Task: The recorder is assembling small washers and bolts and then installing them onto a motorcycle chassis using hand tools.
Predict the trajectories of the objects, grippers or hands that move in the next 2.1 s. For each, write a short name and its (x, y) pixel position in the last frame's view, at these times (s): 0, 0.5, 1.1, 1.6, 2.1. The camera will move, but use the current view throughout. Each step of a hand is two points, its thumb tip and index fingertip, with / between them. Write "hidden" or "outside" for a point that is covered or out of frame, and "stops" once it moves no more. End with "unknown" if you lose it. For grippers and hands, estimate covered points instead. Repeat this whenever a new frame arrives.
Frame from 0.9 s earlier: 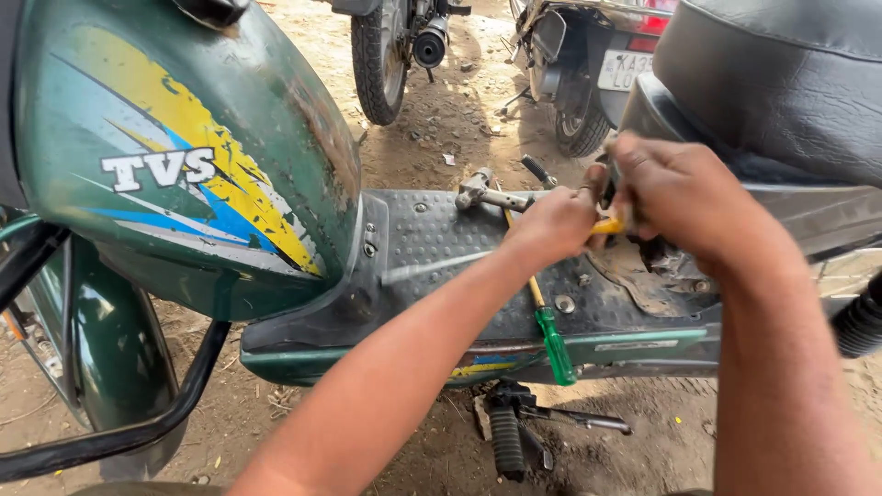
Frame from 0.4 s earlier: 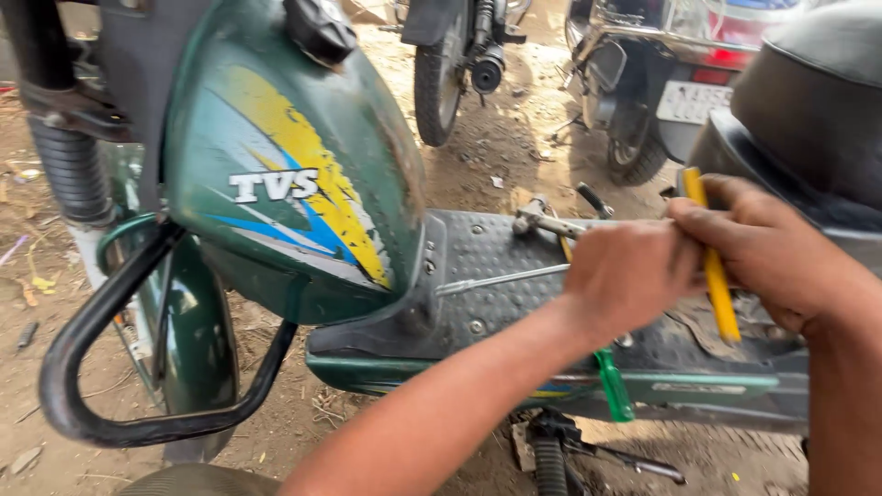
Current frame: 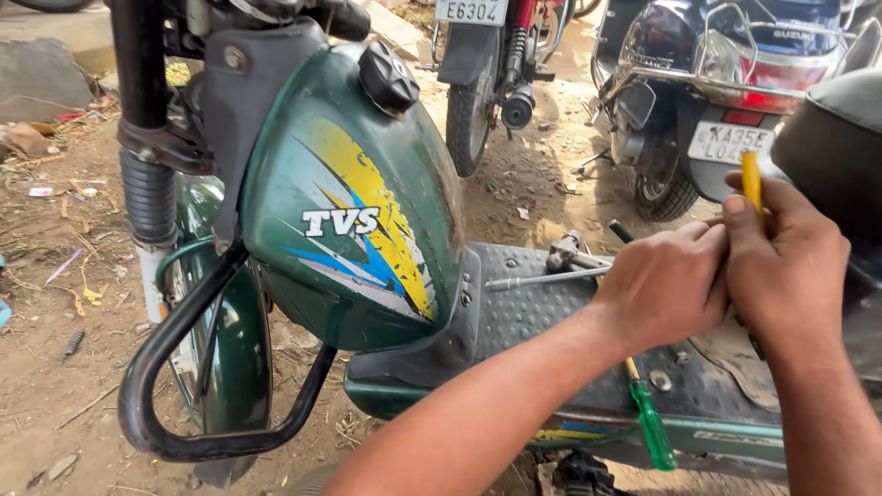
T-handle socket wrench with yellow grip: (601, 271) (587, 270) (590, 276) (583, 279) (621, 290)
left hand: (732, 264)/(722, 249) (714, 263)/(704, 245) (716, 251)/(694, 256) (710, 281)/(692, 261) (773, 345)/(802, 336)
right hand: (730, 204)/(733, 183) (724, 193)/(727, 170) (738, 196)/(733, 170) (697, 219)/(768, 201) (781, 204)/(760, 263)

